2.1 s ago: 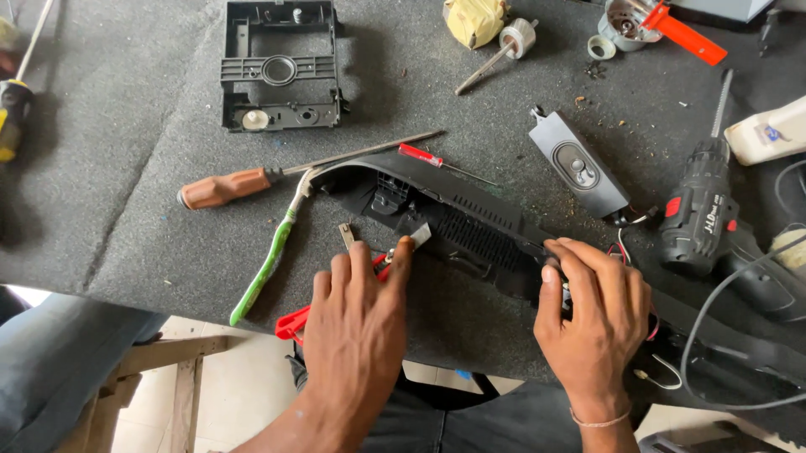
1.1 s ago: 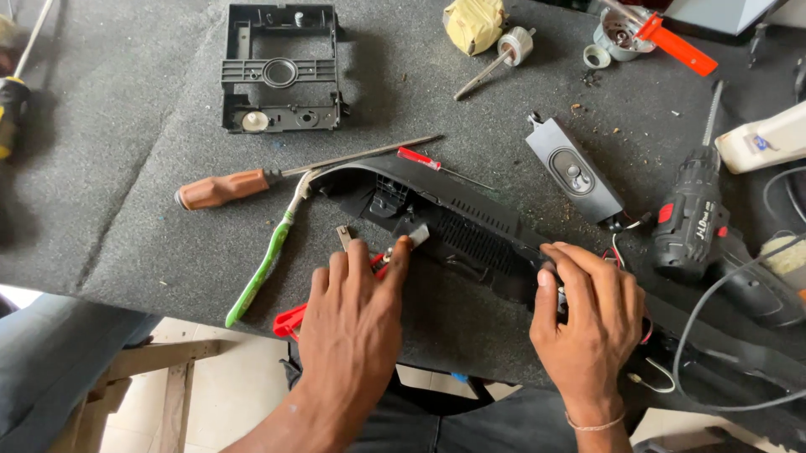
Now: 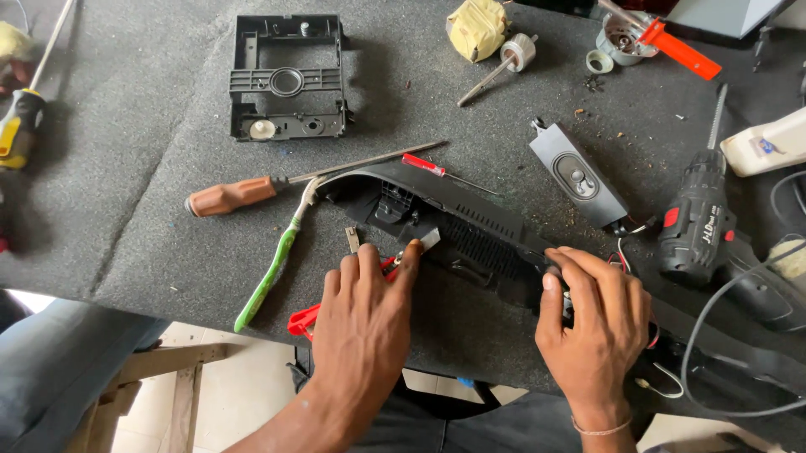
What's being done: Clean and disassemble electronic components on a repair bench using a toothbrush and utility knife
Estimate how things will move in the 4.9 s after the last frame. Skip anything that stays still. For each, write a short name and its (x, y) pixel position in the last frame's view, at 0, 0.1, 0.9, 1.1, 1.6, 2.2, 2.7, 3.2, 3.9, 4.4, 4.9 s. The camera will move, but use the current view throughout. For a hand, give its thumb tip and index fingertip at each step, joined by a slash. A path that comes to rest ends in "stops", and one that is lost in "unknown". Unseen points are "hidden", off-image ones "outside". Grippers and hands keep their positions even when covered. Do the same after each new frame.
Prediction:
red utility knife: (363, 282) (357, 279) (364, 287) (358, 282) (357, 290) (351, 276) (348, 280) (341, 280) (343, 288) (342, 284) (343, 281)
left hand: (393, 288)/(408, 240) (390, 282)/(406, 236) (397, 294)/(412, 244) (392, 293)/(405, 241) (389, 298)/(406, 248) (382, 283)/(399, 236) (374, 298)/(399, 242) (365, 297)/(391, 238) (365, 311)/(393, 248) stops

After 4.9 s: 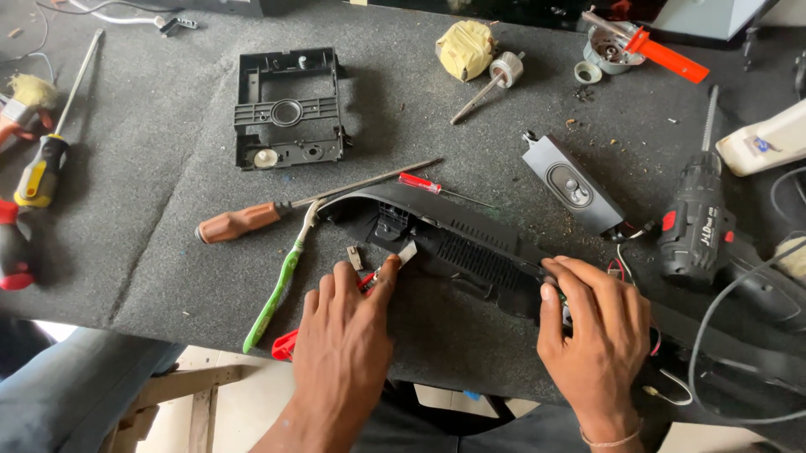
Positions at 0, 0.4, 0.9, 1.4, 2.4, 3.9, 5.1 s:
left hand: (368, 322)/(391, 258) (380, 335)/(400, 267) (375, 324)/(398, 267) (374, 319)/(396, 260) (381, 315)/(402, 259) (381, 298)/(404, 246) (381, 296)/(398, 242)

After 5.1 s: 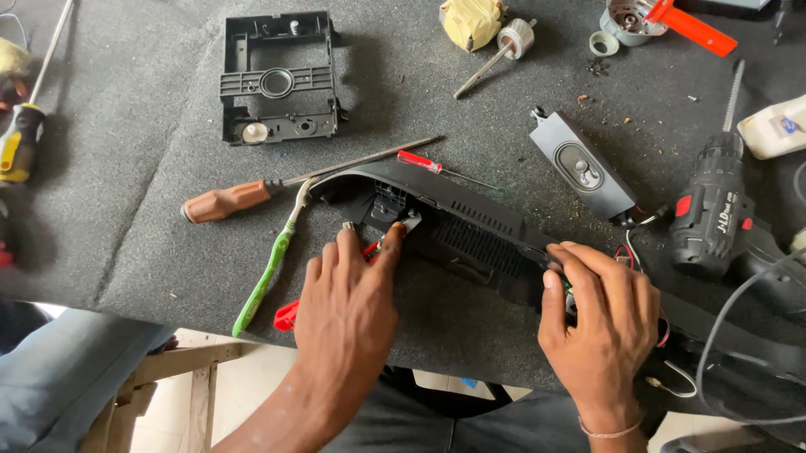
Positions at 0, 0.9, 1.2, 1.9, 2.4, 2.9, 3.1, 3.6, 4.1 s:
red utility knife: (348, 269) (349, 285) (340, 285) (349, 287) (349, 292) (349, 298) (348, 294) (344, 301) (340, 303)
left hand: (376, 281)/(394, 225) (372, 306)/(398, 245) (363, 298)/(389, 240) (376, 303)/(395, 241) (374, 307)/(399, 248) (374, 315)/(398, 253) (374, 310)/(395, 250) (368, 317)/(391, 253) (364, 320)/(387, 252)

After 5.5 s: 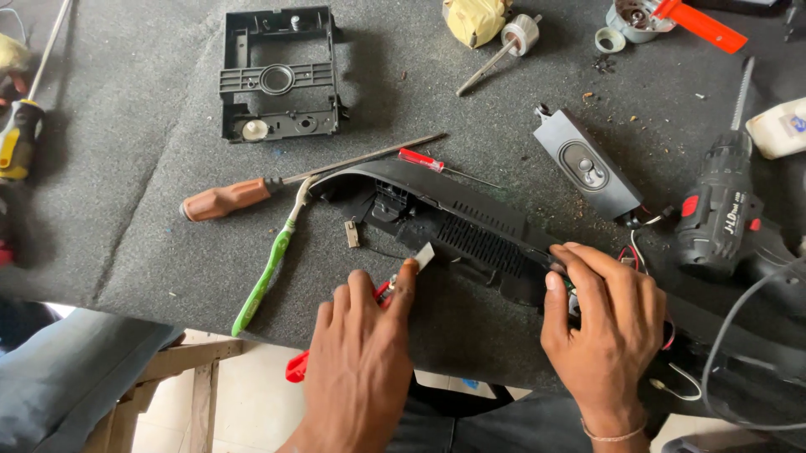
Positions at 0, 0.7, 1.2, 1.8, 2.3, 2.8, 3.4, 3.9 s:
left hand: (386, 320)/(409, 261) (382, 318)/(403, 255) (384, 319)/(402, 257) (373, 314)/(390, 251) (374, 309)/(395, 247) (383, 313)/(401, 252) stops

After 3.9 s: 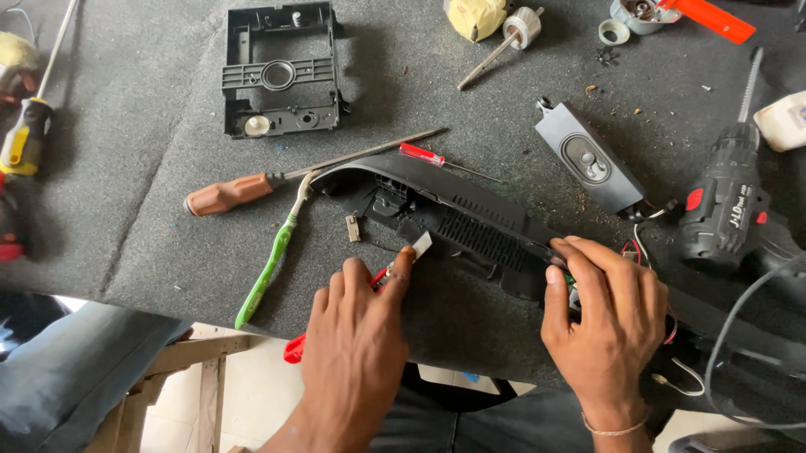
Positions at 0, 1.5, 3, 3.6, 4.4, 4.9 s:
red utility knife: (356, 296) (363, 298) (353, 288) (362, 295) (352, 276) (357, 281)
left hand: (382, 308)/(406, 249) (390, 308)/(410, 249) (380, 306)/(399, 239) (393, 302)/(409, 246) (379, 286)/(400, 231) (384, 288)/(403, 234)

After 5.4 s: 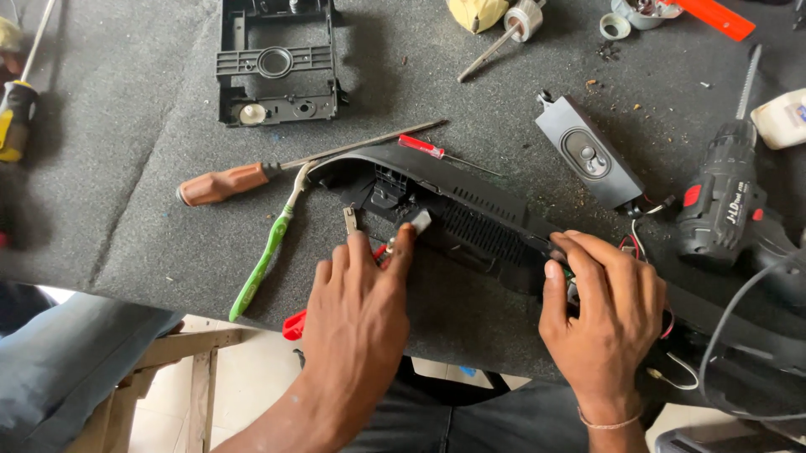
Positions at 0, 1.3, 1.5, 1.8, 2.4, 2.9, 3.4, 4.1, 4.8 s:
red utility knife: (356, 273) (355, 262) (356, 262) (353, 272) (202, 278) (222, 246) stops
green and white toothbrush: (273, 242) (273, 242) (273, 242) (273, 242) (273, 242) (274, 246) (318, 288) (401, 259) (406, 294)
left hand: (384, 280)/(404, 224) (383, 277)/(403, 214) (382, 278)/(405, 216) (379, 292)/(403, 225) (217, 275)/(197, 216) (289, 267)/(264, 239) (299, 338)/(296, 305) (402, 288)/(400, 262) (408, 330)/(403, 307)
right hand: (556, 259)/(555, 237) (555, 258)/(557, 238) (554, 258)/(557, 235) (554, 258)/(556, 236) (596, 293)/(571, 281) (581, 281)/(554, 269) (569, 273)/(543, 258) (562, 271)/(537, 259) (559, 268)/(537, 255)

